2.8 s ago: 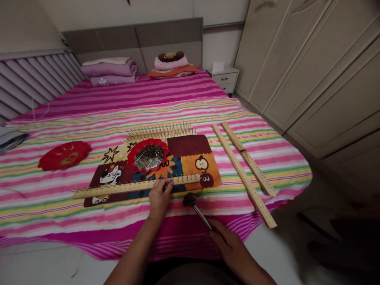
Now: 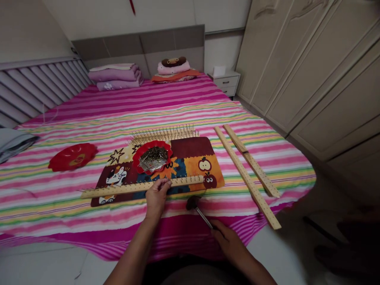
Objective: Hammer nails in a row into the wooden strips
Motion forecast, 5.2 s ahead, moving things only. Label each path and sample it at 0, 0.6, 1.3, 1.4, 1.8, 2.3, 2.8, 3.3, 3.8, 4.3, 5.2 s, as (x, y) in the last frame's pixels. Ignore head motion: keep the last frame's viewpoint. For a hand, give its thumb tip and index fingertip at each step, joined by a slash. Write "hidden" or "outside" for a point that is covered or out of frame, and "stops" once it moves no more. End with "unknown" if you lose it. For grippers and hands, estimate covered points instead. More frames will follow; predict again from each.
claw hammer: (203, 216) (198, 201) (200, 212) (202, 216) (202, 216) (202, 217) (201, 216) (201, 217) (202, 217) (201, 218) (191, 206)
metal nail: hidden hidden hidden hidden hidden (158, 163) (156, 179) (158, 182) (165, 182) stops
left hand: (171, 181)/(169, 181) (171, 184)/(172, 184) (167, 184)/(169, 184) (161, 181)/(161, 180) (157, 167)/(156, 167) (158, 162)/(156, 164) (157, 179)/(154, 175) (160, 184)/(159, 182) (166, 182)/(164, 182) (167, 182)/(166, 184) (163, 185)/(164, 184)
right hand: (212, 228)/(203, 220) (209, 216)/(200, 205) (210, 226)/(200, 216) (211, 229)/(202, 221) (211, 227)/(202, 223) (210, 227)/(202, 222) (210, 227)/(202, 222) (210, 228)/(202, 223) (211, 228)/(202, 222) (210, 229)/(201, 222) (203, 220)/(192, 204)

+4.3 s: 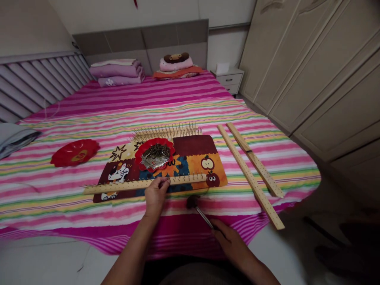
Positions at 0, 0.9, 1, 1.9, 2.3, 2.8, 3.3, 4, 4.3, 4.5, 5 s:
claw hammer: (204, 216) (194, 205) (201, 210) (202, 213) (202, 214) (203, 214) (203, 214) (202, 214) (191, 204) (179, 187) (185, 195)
metal nail: hidden hidden hidden hidden (155, 164) (155, 179) (160, 180) (163, 181) stops
left hand: (170, 180)/(168, 181) (166, 183)/(167, 182) (159, 179)/(160, 178) (157, 162)/(158, 165) (157, 164)/(156, 165) (154, 183)/(154, 179) (161, 179)/(158, 181) (165, 181)/(164, 182) stops
right hand: (212, 227)/(203, 220) (206, 219)/(195, 202) (211, 223)/(201, 208) (211, 224)/(201, 213) (211, 224)/(202, 213) (212, 224)/(202, 213) (211, 225)/(202, 214) (211, 226)/(202, 215) (203, 219)/(194, 204) (190, 202)/(181, 188) (196, 209)/(188, 196)

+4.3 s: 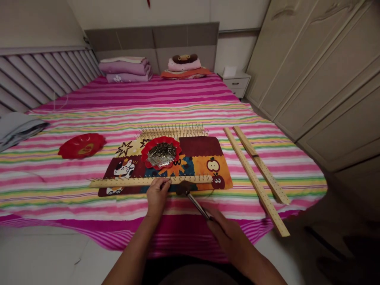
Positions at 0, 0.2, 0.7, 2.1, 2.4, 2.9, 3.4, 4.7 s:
claw hammer: (197, 204) (187, 187) (192, 194) (204, 217) (206, 218) (205, 218) (199, 209) (207, 217)
metal nail: hidden hidden hidden hidden (152, 169) (163, 179) (165, 180) hidden
left hand: (170, 181)/(170, 182) (170, 181)/(170, 182) (169, 181)/(170, 183) (147, 154)/(149, 155) (153, 168)/(151, 169) (164, 178)/(162, 179) (165, 181)/(166, 181) (151, 167)/(152, 164)
right hand: (209, 220)/(200, 205) (198, 202)/(189, 187) (203, 209)/(195, 196) (213, 228)/(204, 216) (214, 228)/(205, 216) (213, 229)/(204, 217) (209, 222)/(201, 209) (215, 228)/(206, 218)

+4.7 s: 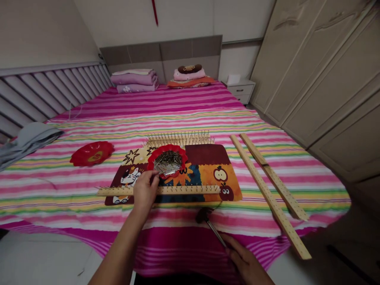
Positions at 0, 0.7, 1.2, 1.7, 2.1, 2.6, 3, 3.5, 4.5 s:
claw hammer: (216, 231) (215, 229) (215, 231) (215, 230) (215, 230) (214, 230) (206, 231) (178, 201) (213, 229)
metal nail: hidden (164, 167) (160, 179) (162, 187) (165, 188) (166, 189) (166, 190) (165, 190) hidden
left hand: (157, 176)/(159, 173) (162, 168)/(162, 170) (157, 181)/(158, 178) (164, 187)/(162, 184) (166, 188)/(164, 188) (166, 189)/(165, 189) (166, 191)/(166, 193) (166, 193)/(167, 195) (159, 168)/(161, 169)
right hand: (225, 245)/(215, 232) (223, 242)/(216, 232) (223, 243)/(215, 233) (225, 244)/(217, 234) (226, 244)/(217, 233) (225, 243)/(217, 233) (217, 247)/(209, 233) (189, 216)/(182, 202) (223, 241)/(217, 233)

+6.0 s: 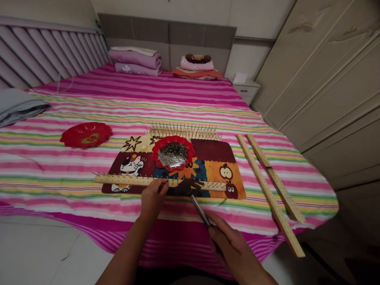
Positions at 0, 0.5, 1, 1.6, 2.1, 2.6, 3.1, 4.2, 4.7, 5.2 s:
claw hammer: (199, 208) (184, 196) (213, 226) (214, 224) (213, 224) (213, 224) (213, 224) (176, 194) (213, 222) (214, 223)
metal nail: hidden hidden hidden hidden (160, 163) (154, 180) (160, 181) (159, 181) hidden hidden
left hand: (166, 183)/(168, 183) (165, 186)/(168, 186) (156, 171)/(158, 170) (165, 161)/(165, 163) (163, 164)/(159, 164) (155, 181)/(152, 179) (161, 180)/(159, 180) (159, 185)/(162, 185) (154, 177)/(156, 175) (161, 154)/(159, 154)
right hand: (210, 226)/(202, 211) (195, 212)/(186, 198) (223, 240)/(215, 231) (224, 236)/(217, 229) (224, 237)/(218, 228) (223, 237)/(217, 229) (223, 237)/(217, 228) (186, 209)/(179, 195) (221, 238)/(215, 226) (225, 236)/(218, 226)

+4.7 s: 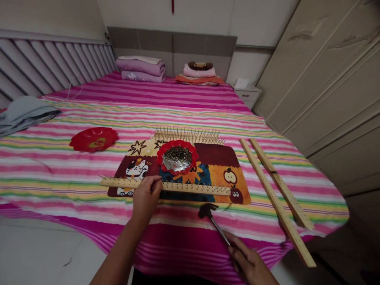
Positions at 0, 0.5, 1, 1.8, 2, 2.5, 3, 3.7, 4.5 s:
claw hammer: (218, 228) (220, 229) (219, 229) (219, 229) (218, 228) (220, 230) (219, 228) (219, 229) (175, 196)
metal nail: hidden hidden (163, 162) (162, 157) (162, 157) (153, 177) (157, 186) stops
left hand: (160, 181)/(161, 179) (166, 158)/(164, 158) (161, 162)/(160, 166) (164, 159)/(161, 158) (163, 159)/(161, 156) (154, 177)/(150, 176) (157, 188)/(155, 187) (161, 184)/(159, 185) (160, 189)/(162, 188)
right hand: (227, 245)/(221, 232) (231, 243)/(223, 233) (229, 243)/(223, 234) (229, 243)/(222, 233) (230, 243)/(222, 233) (229, 243)/(223, 232) (229, 242)/(223, 233) (229, 243)/(223, 233) (185, 211)/(178, 198)

